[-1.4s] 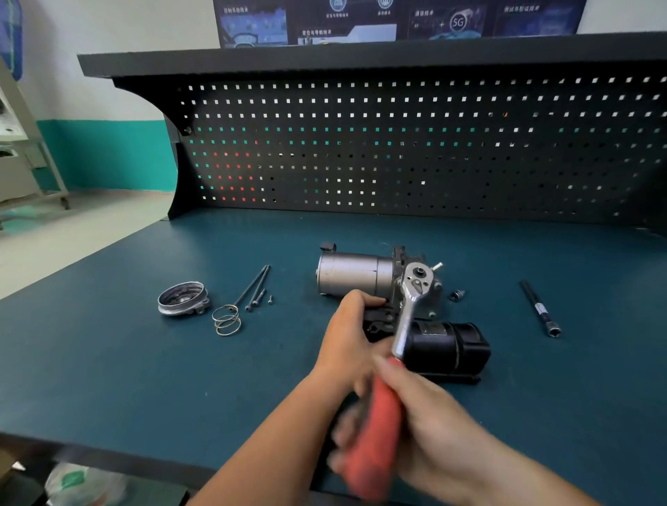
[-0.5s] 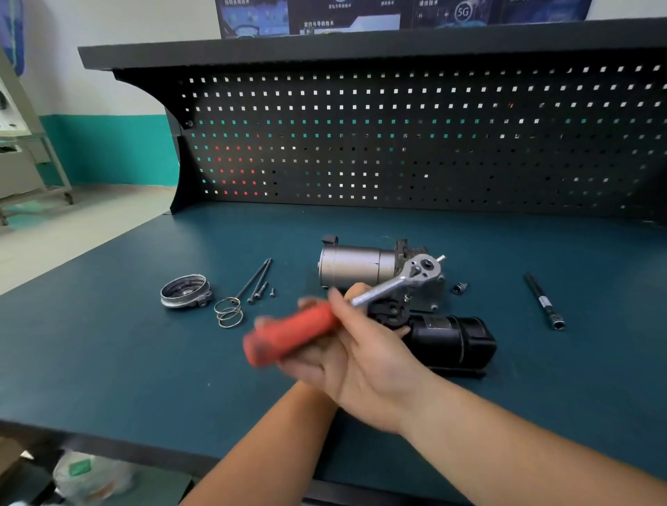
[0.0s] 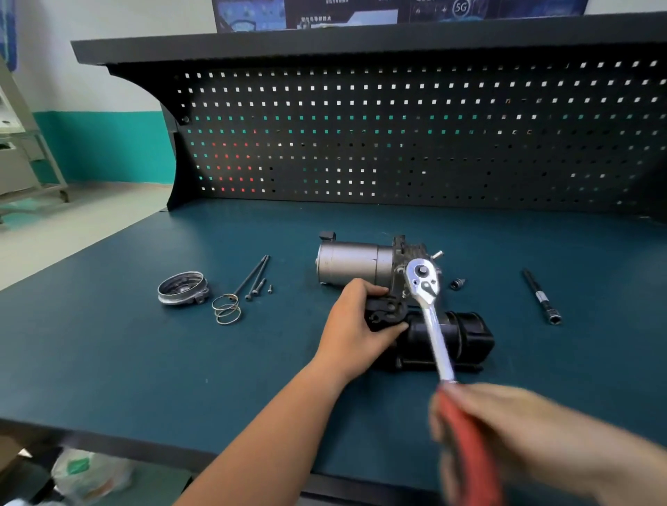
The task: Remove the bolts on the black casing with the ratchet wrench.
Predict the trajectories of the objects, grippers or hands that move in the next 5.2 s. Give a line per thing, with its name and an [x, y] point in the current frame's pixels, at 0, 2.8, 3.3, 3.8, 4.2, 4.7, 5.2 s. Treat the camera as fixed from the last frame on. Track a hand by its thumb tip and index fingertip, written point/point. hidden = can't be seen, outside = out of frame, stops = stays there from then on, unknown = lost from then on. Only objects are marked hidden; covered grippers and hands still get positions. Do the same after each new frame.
red-handled ratchet wrench: [447, 382] [520, 343] [415, 376] [396, 337] [526, 327] [521, 343] [383, 346]
left hand: [405, 325]/[385, 298] [406, 325]/[387, 296] [410, 325]/[389, 297] [404, 327]/[389, 298] [408, 327]/[390, 297] [421, 278]/[431, 274] [443, 286]/[411, 283]
right hand: [436, 387]/[433, 436] [527, 339]/[509, 374] [395, 384]/[381, 412] [392, 326]/[361, 364] [530, 321]/[532, 359] [518, 346]/[519, 386] [340, 369]/[333, 373]

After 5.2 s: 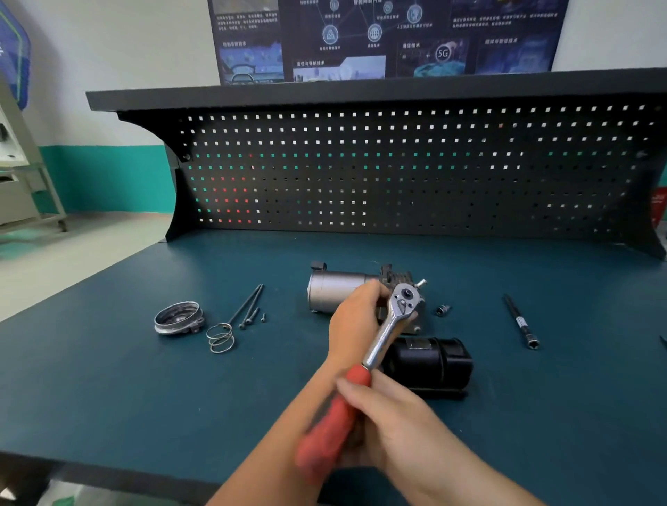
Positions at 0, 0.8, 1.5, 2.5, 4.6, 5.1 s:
red-handled ratchet wrench: [364, 370] [431, 386] [489, 372] [340, 356] [495, 325] [379, 361]
left hand: [421, 313]/[391, 310] [398, 313]/[408, 303] [403, 316]/[412, 303] [418, 306]/[406, 318] [398, 303]/[407, 302] [408, 309]/[399, 314]
right hand: [324, 393]/[317, 397] [418, 415]/[407, 414] [487, 417]/[482, 391] [307, 363]/[287, 366] [489, 321]/[505, 351] [348, 369]/[318, 395]

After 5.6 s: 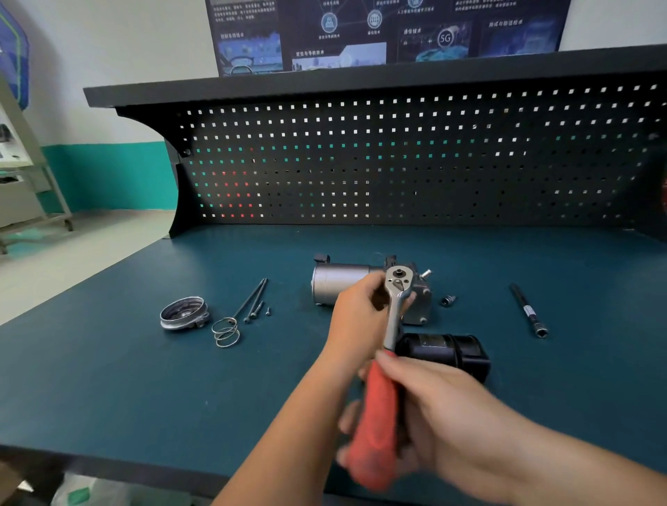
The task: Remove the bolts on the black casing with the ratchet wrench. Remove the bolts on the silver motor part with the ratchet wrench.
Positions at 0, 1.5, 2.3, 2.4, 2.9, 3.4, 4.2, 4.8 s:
red-handled ratchet wrench: [387, 360] [548, 367] [548, 360] stops
small black plastic valve cap: hidden [374, 330] [374, 330] [374, 330] [374, 330] [374, 330] [377, 332] [322, 329]
small silver bolt: hidden hidden [367, 283] [320, 297] [262, 304] [263, 312] stops
left hand: [417, 292]/[408, 289] [462, 333]/[477, 303] [365, 291]/[364, 284] [320, 302]/[320, 294] [237, 320]/[236, 314] [241, 321]/[239, 314] [392, 352]/[379, 320] [318, 333]/[318, 314]
right hand: [375, 359]/[350, 391] [494, 329]/[497, 311] [365, 289]/[366, 287] [320, 305]/[320, 302] [264, 304]/[263, 305] [253, 309]/[263, 294] [378, 347]/[373, 313] [325, 353]/[320, 309]

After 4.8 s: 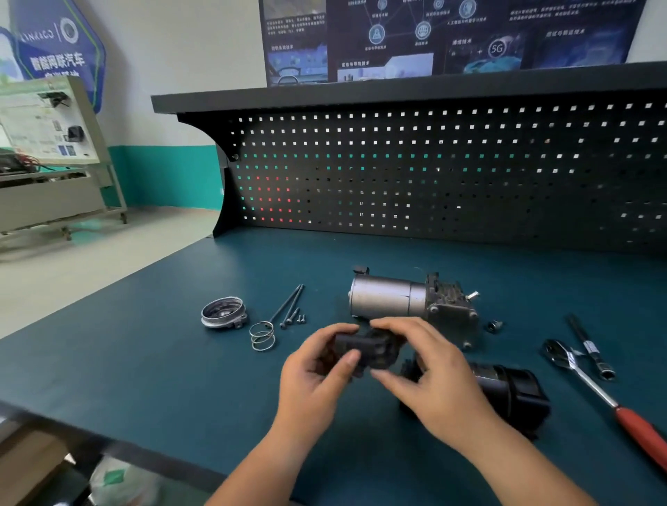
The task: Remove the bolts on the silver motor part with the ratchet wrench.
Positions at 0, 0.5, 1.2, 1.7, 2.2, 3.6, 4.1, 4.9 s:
red-handled ratchet wrench: [617, 409] [617, 409] [617, 409] [617, 409] [617, 409] [617, 409] [643, 423] outside
black cylindrical casing: [478, 393] [478, 393] [478, 393] [455, 394] [314, 361] [333, 309] [339, 314] [339, 314]
silver motor with gray housing: [413, 304] [413, 304] [413, 304] [413, 304] [413, 304] [443, 346] [446, 350] [452, 352]
small black plastic valve cap: [366, 347] [287, 341] [273, 340] stops
chrome bit socket: [576, 353] [576, 353] [576, 353] [576, 353] [576, 353] [576, 353] [596, 362] [651, 389]
left hand: [359, 350]/[361, 330] [279, 346]/[282, 333] [340, 359]/[344, 333] [420, 390]/[416, 362] [303, 374]/[291, 360] [349, 312]/[306, 283] [534, 431]/[531, 362] [585, 385]/[575, 328]
right hand: [366, 372]/[364, 326] [294, 348]/[291, 330] [353, 388]/[344, 376] [478, 426]/[475, 365] [356, 332]/[350, 295] [397, 356]/[414, 313] [562, 347]/[562, 338] outside/[631, 451]

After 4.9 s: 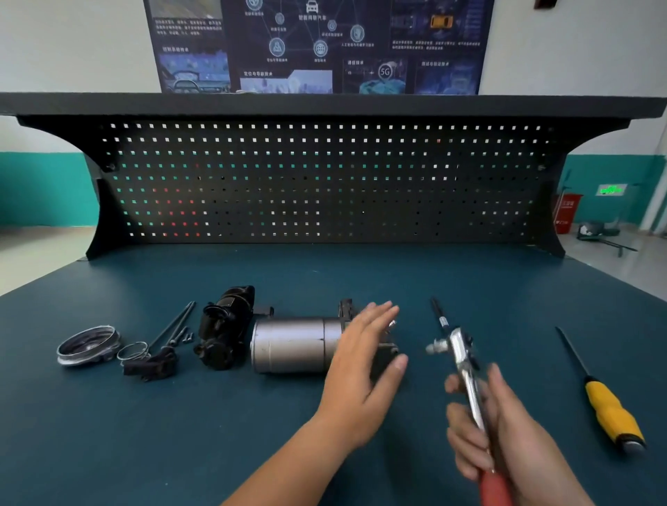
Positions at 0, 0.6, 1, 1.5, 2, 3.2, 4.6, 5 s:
red-handled ratchet wrench: [479, 423] [438, 455] [535, 437] [476, 375] [473, 342] [478, 307] outside outside
chrome bit socket: [438, 346] [396, 393] [335, 341] [410, 339] hidden [435, 326] stops
chrome bit socket: hidden hidden hidden hidden hidden [406, 270] [310, 475] [332, 478]
left hand: [407, 352]/[402, 307] [416, 422]/[416, 386] [358, 342]/[354, 331] [410, 343]/[395, 337] [370, 289]/[369, 293] [412, 280]/[398, 267] [354, 503]/[351, 453] [360, 472]/[354, 437]
right hand: [483, 355]/[433, 397] [480, 411]/[423, 439] [485, 341]/[435, 365] [409, 351]/[419, 344] [419, 319]/[425, 311] [439, 275]/[457, 286] outside [356, 468]/outside

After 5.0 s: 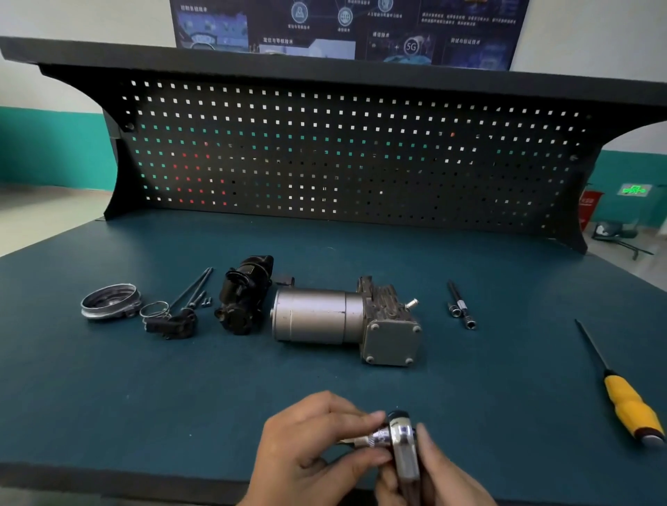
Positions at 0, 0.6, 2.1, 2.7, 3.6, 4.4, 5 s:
red-handled ratchet wrench: [410, 482] [526, 407] [450, 361] [449, 355] [454, 358] [466, 341] [467, 337]
chrome bit socket: [370, 439] [427, 352] [382, 346] [391, 334] [378, 346] [374, 338] [380, 341]
left hand: [393, 436]/[388, 403] [369, 337]/[368, 302] [375, 334]/[373, 314] [378, 332]/[373, 313] [373, 335]/[371, 316] [371, 335]/[371, 315] [388, 329]/[380, 357]
right hand: [388, 433]/[381, 505] [424, 401]/[442, 386] [383, 386]/[407, 379] [387, 366]/[417, 367] [380, 385]/[419, 374] [370, 371]/[410, 355] [382, 377]/[423, 358]

